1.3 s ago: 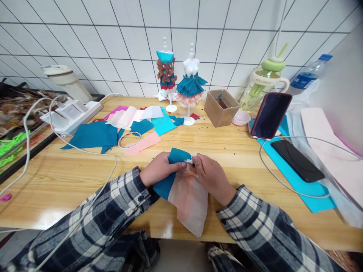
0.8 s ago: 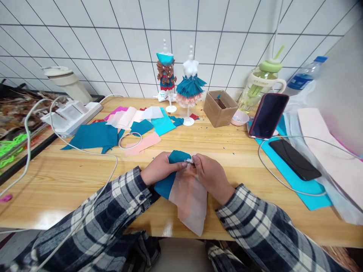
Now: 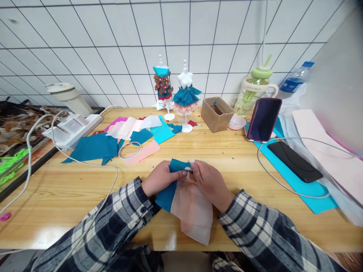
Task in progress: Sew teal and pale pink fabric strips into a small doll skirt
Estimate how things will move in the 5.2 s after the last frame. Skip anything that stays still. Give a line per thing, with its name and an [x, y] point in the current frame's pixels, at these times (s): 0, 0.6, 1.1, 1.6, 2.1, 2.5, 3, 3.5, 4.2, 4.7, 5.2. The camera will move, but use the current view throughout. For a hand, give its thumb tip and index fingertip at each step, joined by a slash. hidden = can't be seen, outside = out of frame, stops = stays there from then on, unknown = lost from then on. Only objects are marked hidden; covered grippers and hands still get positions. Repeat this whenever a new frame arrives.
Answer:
left hand: [188, 173]/[188, 174] [186, 171]/[186, 173] [187, 170]/[185, 171] [186, 169]/[186, 172] [187, 171]/[186, 172] [187, 169]/[186, 172] [187, 171]/[184, 176] [187, 168]/[186, 170] stops

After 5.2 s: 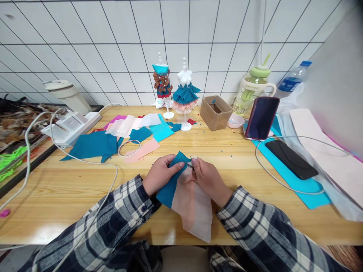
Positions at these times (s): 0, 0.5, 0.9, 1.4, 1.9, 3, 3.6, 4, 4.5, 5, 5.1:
left hand: [186, 163]/[185, 165] [185, 162]/[184, 164] [188, 166]/[187, 167] [186, 164]/[187, 167] [187, 167]/[186, 172] [186, 164]/[186, 173] [186, 163]/[186, 171] [187, 166]/[185, 175] [186, 166]/[188, 175] [186, 165]/[183, 176] [187, 165]/[182, 176]

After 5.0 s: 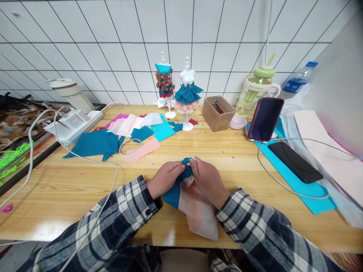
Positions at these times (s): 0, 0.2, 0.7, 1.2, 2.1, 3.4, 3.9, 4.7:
teal and pale pink fabric panel: [191, 198] [191, 198] [191, 198] [177, 175] [178, 172] [187, 175] [188, 181] [195, 187]
small metal thread snips: hidden hidden [195, 162] [212, 155] [249, 138] stops
small teal fabric scrap: hidden hidden [192, 158] [206, 158] [227, 153] hidden hidden hidden
left hand: [187, 165]/[183, 176] [188, 166]/[183, 177] [187, 164]/[185, 174] [163, 147]/[169, 146] [177, 174]/[184, 166] [185, 213]/[192, 209] [190, 220]/[192, 213] [167, 156]/[167, 158]
right hand: [191, 161]/[191, 168] [191, 161]/[191, 169] [197, 156]/[196, 164] [213, 155]/[210, 155] [229, 142]/[229, 149] [194, 189]/[183, 168] [203, 148]/[197, 145] [206, 161]/[205, 164]

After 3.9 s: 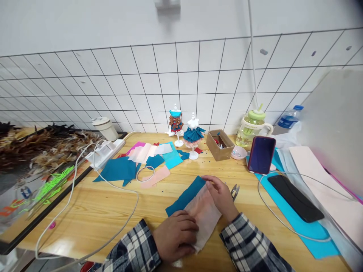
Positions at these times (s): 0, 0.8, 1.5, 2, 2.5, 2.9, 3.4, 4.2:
teal and pale pink fabric panel: [195, 212] [201, 217] [191, 222] [196, 219] [196, 216] [196, 216] [195, 216] [186, 223]
left hand: [196, 251]/[198, 243] [178, 187]/[177, 187] [182, 194]/[184, 188] [180, 191]/[181, 190] [180, 191]/[182, 192] [176, 190]/[184, 192] [175, 199]/[183, 191] [174, 196]/[181, 189]
right hand: [208, 181]/[203, 177] [210, 193]/[210, 195] [212, 201]/[210, 196] [214, 197]/[213, 197] [215, 196]/[212, 195] [217, 201]/[207, 196] [218, 200]/[206, 192] [187, 216]/[185, 195]

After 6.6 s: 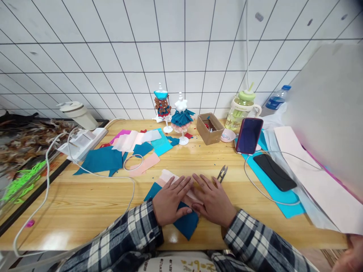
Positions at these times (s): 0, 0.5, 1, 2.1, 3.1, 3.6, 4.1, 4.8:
teal and pale pink fabric panel: [177, 202] [178, 203] [178, 203] [170, 188] [181, 179] [184, 177] [185, 177] [186, 172]
left hand: [191, 212]/[193, 183] [190, 217]/[194, 187] [190, 219]/[193, 187] [162, 177]/[163, 164] [172, 197]/[172, 190] [170, 190]/[177, 189] [174, 190]/[180, 188] [167, 190]/[171, 187]
right hand: [194, 204]/[188, 185] [199, 203]/[194, 186] [205, 206]/[197, 192] [189, 200]/[190, 193] [199, 191]/[199, 190] [202, 195]/[199, 196] [203, 196]/[201, 196] [203, 194]/[200, 187]

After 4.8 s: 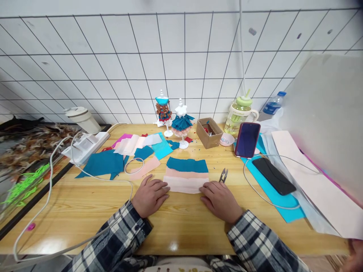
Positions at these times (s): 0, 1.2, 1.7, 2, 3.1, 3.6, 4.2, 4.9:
thin white tape roll: [134, 165] [120, 159] [170, 163] [176, 172] [170, 169] [170, 169] [168, 169] [129, 156]
left hand: [168, 193]/[172, 190] [124, 165]/[123, 163] [166, 172]/[168, 172] [169, 179]/[174, 178] [177, 182]/[179, 176] [177, 180]/[175, 177] [167, 178]/[171, 176] [134, 157]/[137, 157]
right hand: [203, 197]/[200, 190] [210, 190]/[204, 181] [180, 178]/[176, 167] [187, 171]/[180, 160] [177, 179]/[179, 172] [178, 177]/[182, 176] [187, 169]/[186, 170] [193, 171]/[190, 173]

